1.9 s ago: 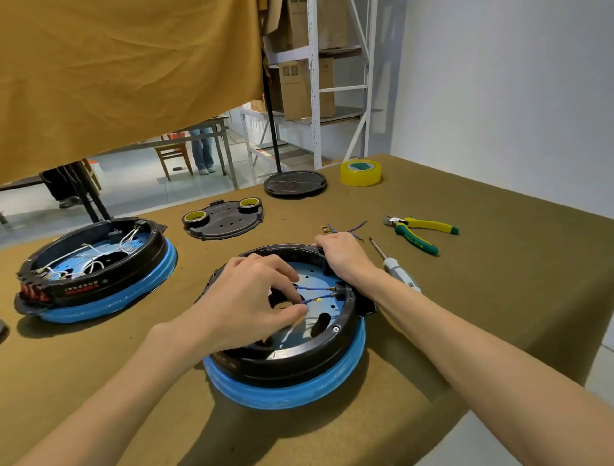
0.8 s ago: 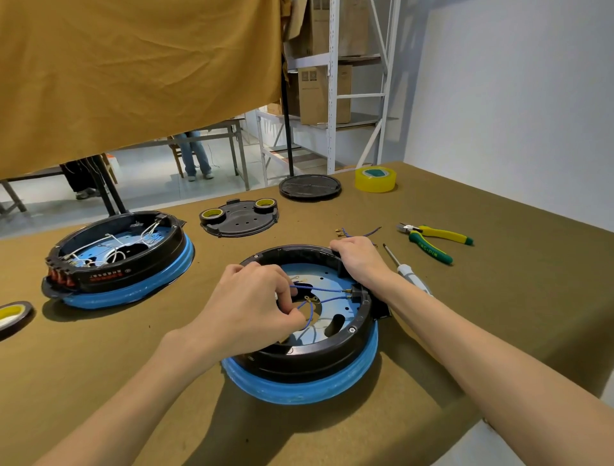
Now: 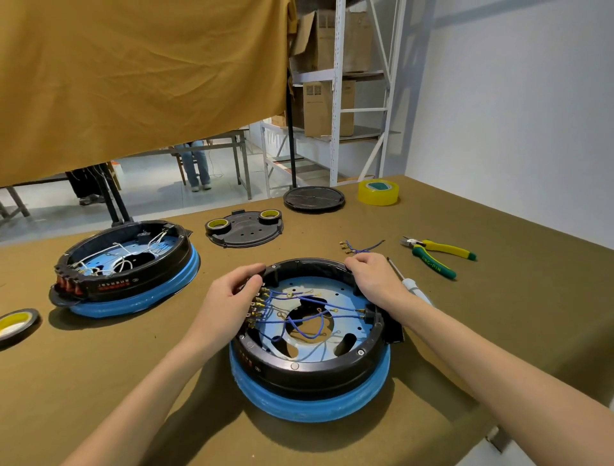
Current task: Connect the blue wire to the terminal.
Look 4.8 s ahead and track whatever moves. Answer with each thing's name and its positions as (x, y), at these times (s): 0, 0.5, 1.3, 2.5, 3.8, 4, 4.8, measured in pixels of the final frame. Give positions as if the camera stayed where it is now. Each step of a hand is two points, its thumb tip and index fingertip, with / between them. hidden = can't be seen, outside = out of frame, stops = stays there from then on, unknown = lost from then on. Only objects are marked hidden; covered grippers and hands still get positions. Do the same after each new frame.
blue wire with brass terminals: hidden hidden (358, 247) (347, 242) (313, 234) (289, 251) (285, 261)
left hand: (258, 275)/(263, 258) (264, 276)/(275, 259) (264, 276)/(275, 258) (264, 275)/(274, 258) (272, 256)/(270, 236) (280, 250)/(282, 237) (276, 259)/(279, 246)
right hand: (347, 258)/(350, 274) (362, 253)/(356, 239) (367, 244)/(360, 243) (353, 241)/(345, 251) (315, 233)/(315, 236) (294, 253)/(294, 253) (294, 260)/(292, 266)

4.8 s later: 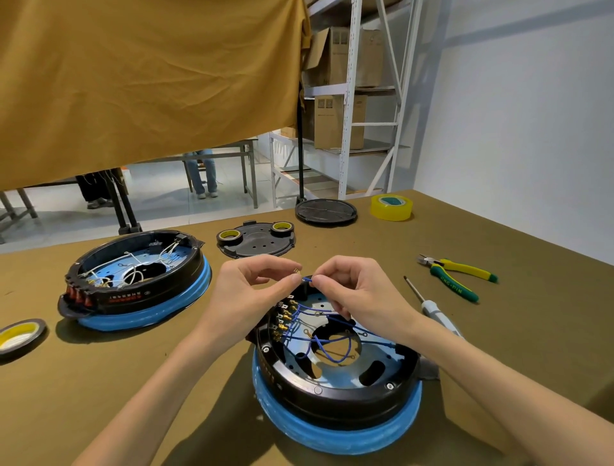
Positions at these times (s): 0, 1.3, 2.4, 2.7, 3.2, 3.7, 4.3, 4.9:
blue wire with brass terminals: (307, 280) (307, 325) (307, 326) (305, 325) (302, 325) (304, 317) (289, 301) (293, 295)
left hand: (298, 278)/(301, 264) (265, 293)/(281, 289) (274, 290)/(293, 290) (274, 292)/(292, 312) (268, 296)/(265, 277) (274, 295)/(274, 277) (278, 286)/(282, 287) (287, 293)/(289, 284)
right hand: (316, 279)/(313, 285) (295, 324)/(302, 317) (295, 326)/(299, 325) (293, 323)/(299, 325) (287, 325)/(300, 321) (297, 308)/(308, 307) (287, 288)/(282, 296) (299, 292)/(292, 293)

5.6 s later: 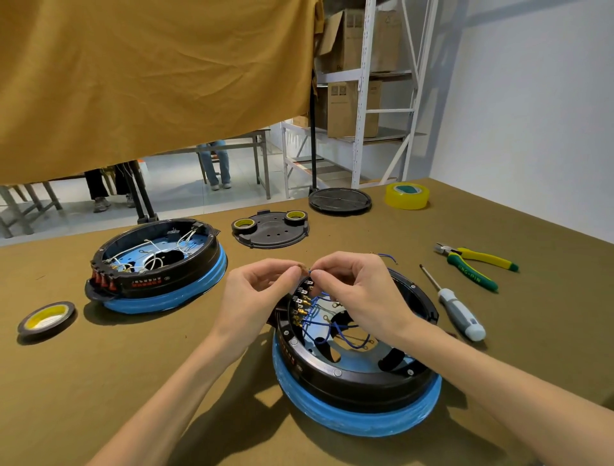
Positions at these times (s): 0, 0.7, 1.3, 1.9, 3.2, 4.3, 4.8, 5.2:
round black and blue appliance housing with blue wiring: (357, 350) (357, 350) (345, 356) (342, 358) (339, 359) (337, 359) (339, 355) (340, 351)
blue wire with brass terminals: (307, 274) (316, 293) (340, 316) (366, 319) (376, 329) (371, 323) (350, 319) (350, 319)
left hand: (299, 273)/(306, 267) (309, 267)/(315, 262) (348, 305)/(360, 296) (384, 305)/(388, 307) (392, 313)/(389, 322) (395, 306)/(387, 318) (306, 280)/(320, 260) (303, 278)/(317, 259)
right hand: (316, 273)/(308, 274) (394, 240)/(390, 255) (366, 246)/(372, 280) (376, 245)/(366, 278) (377, 250)/(372, 279) (380, 251)/(374, 279) (389, 257)/(373, 278) (400, 276)/(396, 279)

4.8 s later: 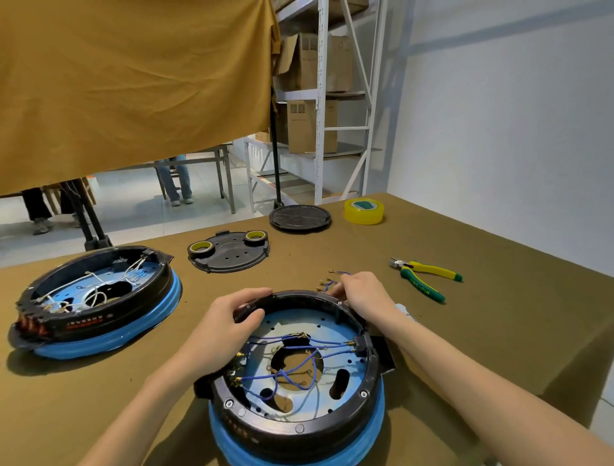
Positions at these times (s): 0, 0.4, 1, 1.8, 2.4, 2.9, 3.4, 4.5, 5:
short blue wire with brass terminals: (341, 273) (344, 274) (338, 274) (307, 251) (260, 303) (245, 357) (244, 360) (239, 369) (237, 368)
left hand: (261, 308)/(275, 286) (258, 306)/(272, 285) (259, 307)/(271, 284) (259, 289)/(266, 275) (259, 300)/(261, 281) (216, 312)/(226, 306) (222, 320)/(250, 322) (213, 322)/(249, 323) (215, 322)/(249, 332)
right hand: (345, 276)/(330, 299) (357, 294)/(353, 296) (340, 284)/(341, 288) (309, 255)/(307, 258) (265, 301)/(262, 302) (249, 342)/(248, 343) (249, 356)/(248, 361) (236, 358)/(242, 361) (235, 357)/(239, 360)

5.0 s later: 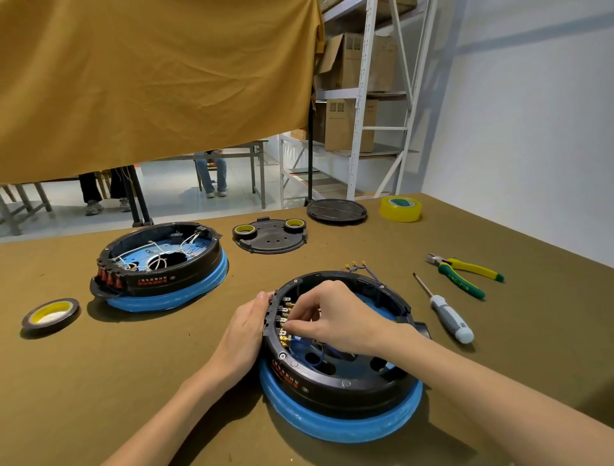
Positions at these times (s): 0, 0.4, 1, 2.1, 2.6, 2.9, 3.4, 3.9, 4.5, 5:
branched blue wire with brass terminals: (364, 268) (356, 268) (346, 231) (310, 264) (319, 268) (320, 266) (320, 274) (310, 298) (316, 306) (312, 308)
left hand: (268, 289)/(296, 303) (270, 289)/(293, 308) (272, 286)/(293, 301) (302, 257)/(310, 251) (314, 275)/(320, 259) (313, 277)/(321, 265) (300, 277)/(308, 264) (281, 275)/(291, 266) (275, 287)/(277, 296) (264, 287)/(282, 293)
right hand: (285, 321)/(288, 325) (360, 261)/(358, 259) (348, 226)/(343, 229) (315, 241)/(304, 253) (322, 239)/(310, 249) (327, 237)/(313, 246) (330, 257)/(313, 267) (302, 286)/(299, 294) (299, 301)/(299, 306) (297, 299)/(300, 306)

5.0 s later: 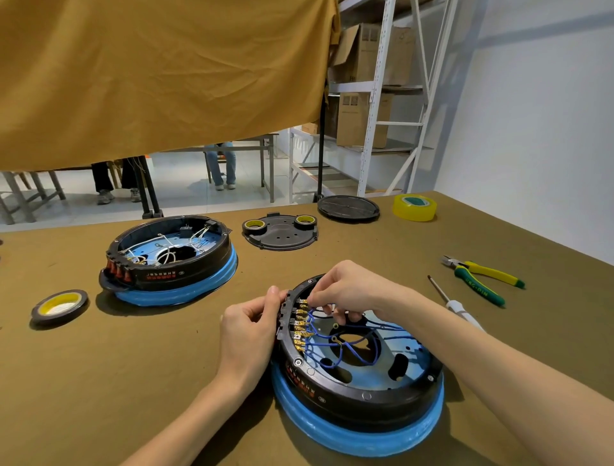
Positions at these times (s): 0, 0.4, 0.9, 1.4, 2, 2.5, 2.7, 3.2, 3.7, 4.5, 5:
round black and blue appliance housing with blue wiring: (358, 363) (361, 364) (372, 360) (376, 360) stops
left hand: (275, 287)/(293, 294) (277, 292)/(295, 296) (306, 298)/(304, 279) (308, 302)/(304, 279) (306, 303)/(304, 280) (305, 305)/(303, 279) (306, 303)/(304, 279) (305, 304)/(303, 279) (304, 306)/(303, 280) (300, 304)/(300, 285) (301, 306)/(303, 285)
right hand: (309, 300)/(311, 307) (309, 301)/(313, 309) (323, 295)/(330, 302) (317, 302)/(314, 301) (328, 301)/(323, 301) (328, 295)/(326, 298) (327, 295)/(325, 299) (329, 295)/(325, 298) (328, 296)/(325, 301) (318, 306)/(322, 306) (314, 304)/(319, 306)

